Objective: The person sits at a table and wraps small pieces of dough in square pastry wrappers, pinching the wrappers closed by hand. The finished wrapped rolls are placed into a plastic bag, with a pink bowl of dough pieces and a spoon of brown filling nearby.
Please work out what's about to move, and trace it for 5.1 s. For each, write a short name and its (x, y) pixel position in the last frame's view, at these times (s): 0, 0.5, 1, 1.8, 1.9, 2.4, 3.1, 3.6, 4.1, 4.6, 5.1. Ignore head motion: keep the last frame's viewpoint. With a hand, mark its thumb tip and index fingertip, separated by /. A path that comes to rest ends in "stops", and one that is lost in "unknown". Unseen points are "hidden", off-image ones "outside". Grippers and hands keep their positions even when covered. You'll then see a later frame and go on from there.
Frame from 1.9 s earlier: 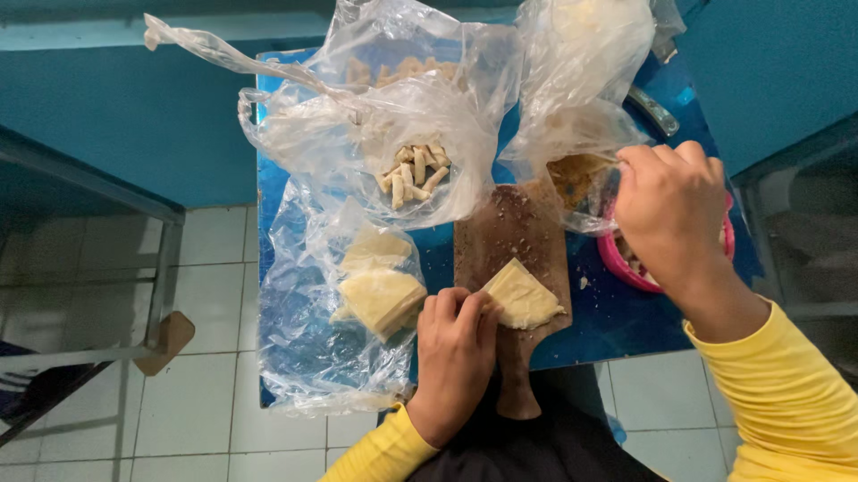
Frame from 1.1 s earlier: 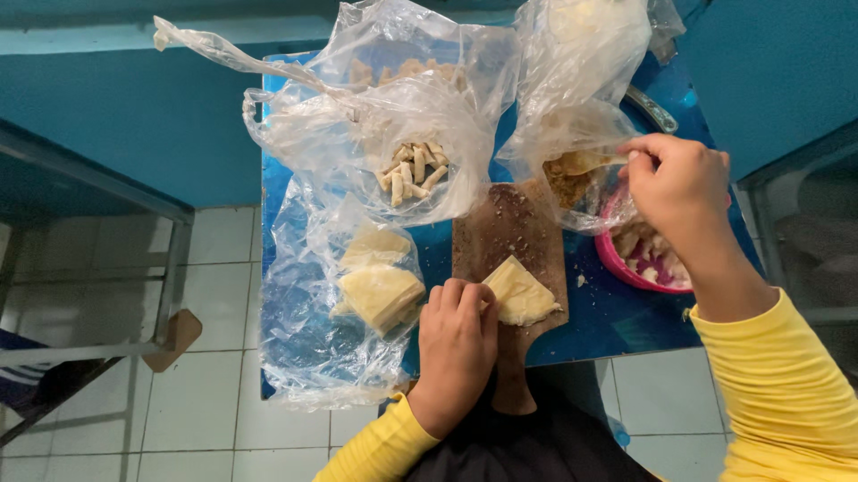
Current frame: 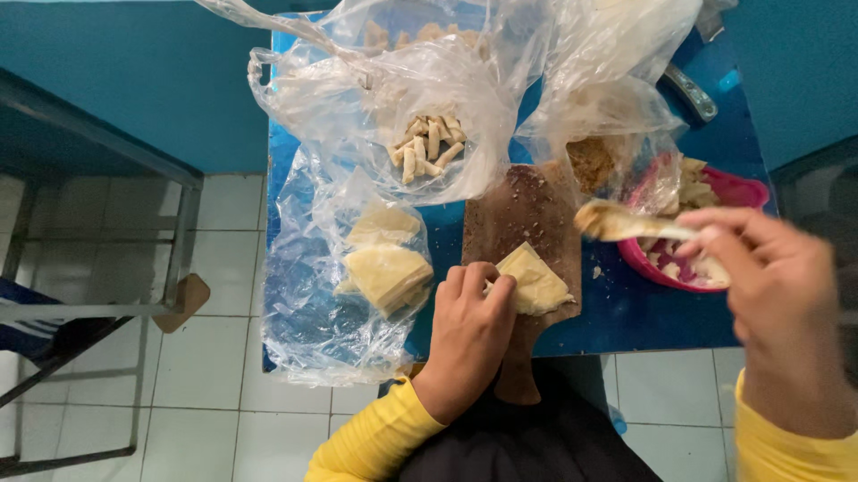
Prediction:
white plastic spoon: (641, 226) (566, 275) (567, 277) (605, 176) stops
left hand: (507, 301)/(509, 288) (506, 292)/(501, 263) (508, 293)/(507, 262) (521, 303)/(528, 271) (522, 302)/(526, 272) (521, 301)/(524, 278) (508, 313)/(527, 291) (519, 302)/(520, 292) stops
right hand: (709, 237)/(688, 225) (618, 300)/(606, 288) (624, 301)/(612, 290) (580, 284)/(584, 267) (560, 304)/(567, 291) (559, 305)/(566, 294) (550, 316)/(540, 296) (543, 302)/(550, 292) (556, 295)/(538, 279) (545, 296)/(540, 285) (546, 296)/(539, 282)

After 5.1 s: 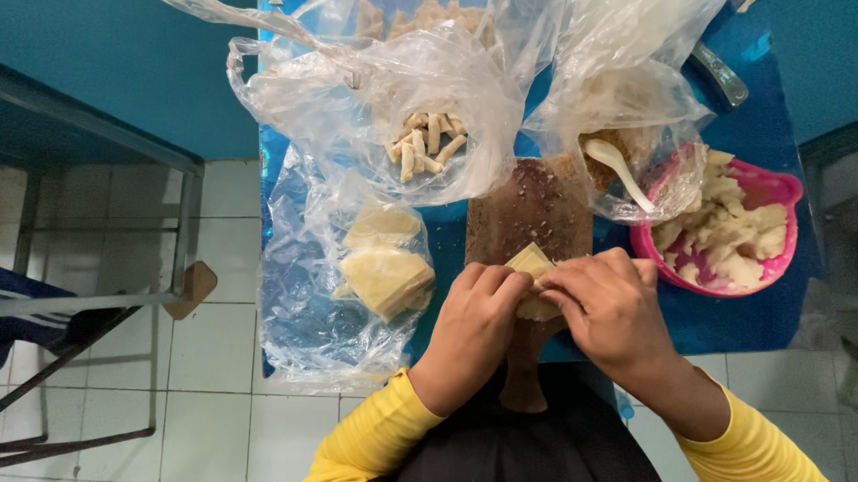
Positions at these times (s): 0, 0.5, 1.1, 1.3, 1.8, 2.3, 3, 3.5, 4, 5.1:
pale yellow pastry wrapper: (534, 270) (533, 263) (532, 258) (534, 257) (532, 258) (538, 266) (497, 361) (370, 207) (414, 127) hidden
left hand: (513, 308)/(528, 286) (521, 294)/(528, 271) (511, 292)/(525, 264) (520, 289)/(530, 261) (518, 282)/(521, 239) (528, 288)/(517, 228) (490, 377)/(495, 351) (372, 217)/(377, 196) (391, 176)/(417, 125) (479, 270)/(501, 230)
right hand: (555, 295)/(548, 280) (552, 277)/(547, 268) (545, 271)/(543, 264) (546, 266)/(544, 263) (552, 273)/(542, 253) (563, 275)/(560, 243) (689, 300)/(721, 241) (688, 309)/(686, 281) (682, 306)/(683, 278) (707, 310)/(733, 263)

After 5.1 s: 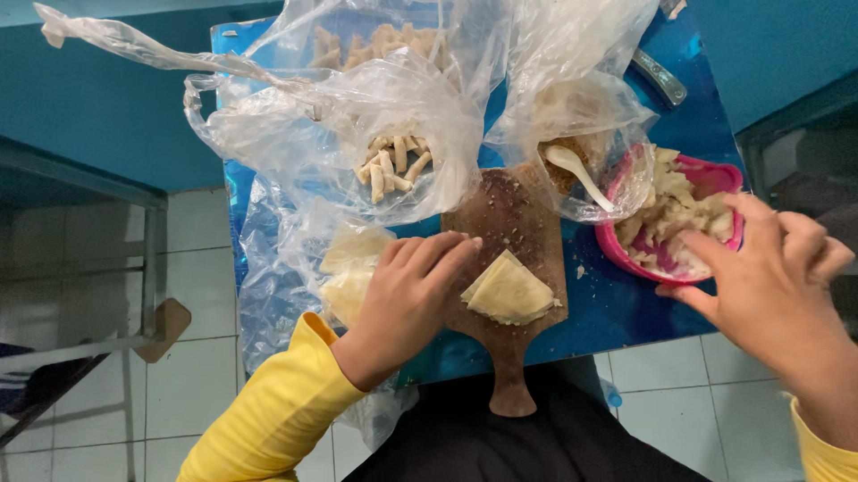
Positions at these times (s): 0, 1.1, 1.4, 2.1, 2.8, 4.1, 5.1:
left hand: (458, 280)/(475, 240) (456, 292)/(480, 249) (470, 300)/(489, 270) (482, 333)/(496, 307) (482, 334)/(489, 316) (485, 311)/(478, 306) (481, 306)/(476, 300)
right hand: (676, 295)/(693, 248) (675, 297)/(670, 276) (667, 300)/(680, 269) (580, 283)/(537, 255) (577, 301)/(532, 266) (573, 320)/(517, 290) (569, 344)/(509, 310)

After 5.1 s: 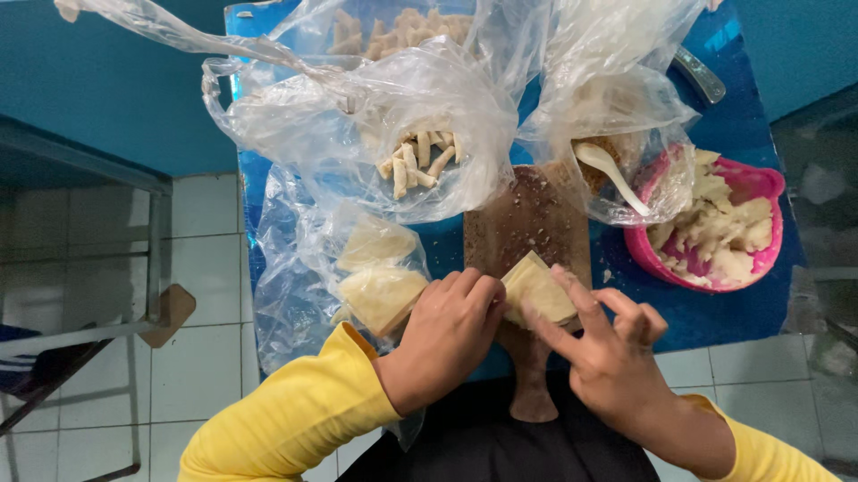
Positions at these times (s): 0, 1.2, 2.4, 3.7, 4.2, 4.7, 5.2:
white plastic spoon: (613, 174) (622, 150) (637, 151) (584, 299) (630, 178) stops
left hand: (499, 307)/(494, 301) (502, 314)/(510, 297) (505, 317)/(517, 295) (510, 309)/(518, 278) (514, 310)/(522, 280) (520, 315)/(531, 289) (516, 324)/(537, 294)
right hand: (587, 348)/(527, 311) (642, 162)/(647, 154) (695, 143)/(681, 137) (653, 319)/(631, 310) (629, 234)/(648, 205) (565, 320)/(574, 311) (559, 313)/(565, 299)

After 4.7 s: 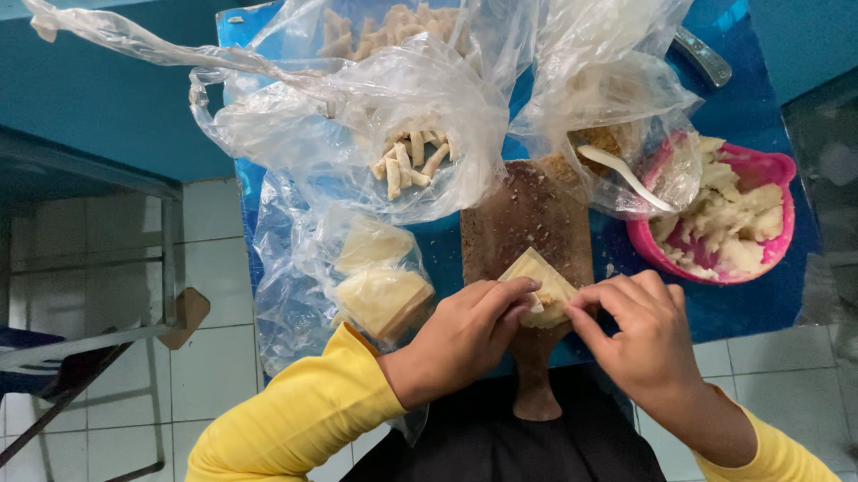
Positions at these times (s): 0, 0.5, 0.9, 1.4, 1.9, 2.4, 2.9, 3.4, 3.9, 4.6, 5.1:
pale yellow pastry wrapper: (542, 288) (539, 284) (538, 284) (542, 287) (537, 282) (536, 277) (534, 272) (535, 269) (533, 271) (533, 266) (533, 256)
left hand: (523, 312)/(534, 285) (519, 320)/(539, 290) (514, 323)/(532, 303) (516, 320)/(529, 302) (527, 323)/(531, 302) (526, 298)/(524, 283) (520, 309)/(534, 290) (514, 299)/(533, 283) (511, 307)/(528, 285) (509, 302)/(524, 278) (516, 291)/(525, 251)
right hand: (570, 315)/(579, 305) (563, 308)/(569, 293) (559, 310)/(569, 291) (583, 325)/(572, 305) (552, 309)/(553, 296) (548, 293)/(561, 292) (554, 303)/(547, 287) (558, 289)/(549, 278) (551, 292)/(551, 284) (560, 286)/(547, 272) (564, 284)/(540, 250)

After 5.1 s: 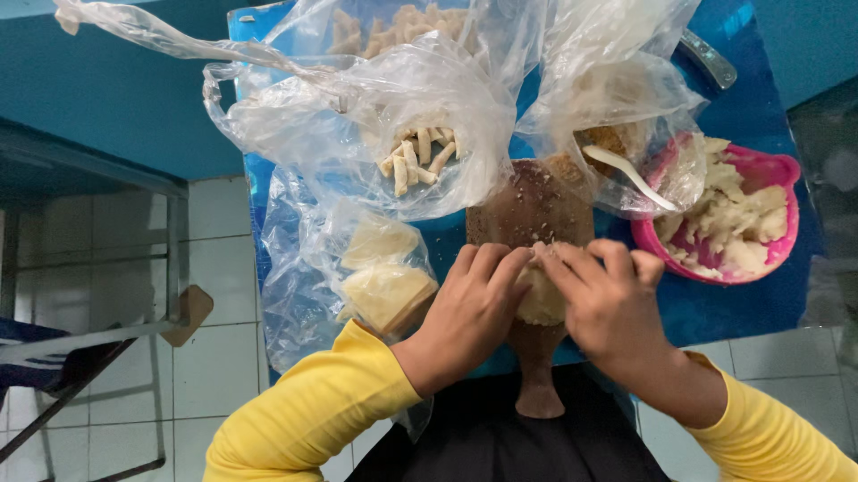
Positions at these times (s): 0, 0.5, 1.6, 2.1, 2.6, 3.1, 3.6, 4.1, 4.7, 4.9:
left hand: (520, 291)/(529, 251) (521, 275)/(526, 256) (493, 276)/(506, 240) (504, 282)/(514, 255) (506, 292)/(518, 266) (514, 323)/(521, 303) (519, 323)/(519, 307) (522, 324)/(520, 306) (524, 323)/(524, 300) (514, 323)/(523, 299)
right hand: (567, 284)/(544, 250) (589, 254)/(585, 224) (672, 295)/(709, 244) (675, 292)/(695, 244) (689, 296)/(722, 255) (600, 293)/(549, 258) (613, 294)/(554, 270) (613, 274)/(561, 239) (650, 275)/(620, 229) (662, 285)/(686, 234)

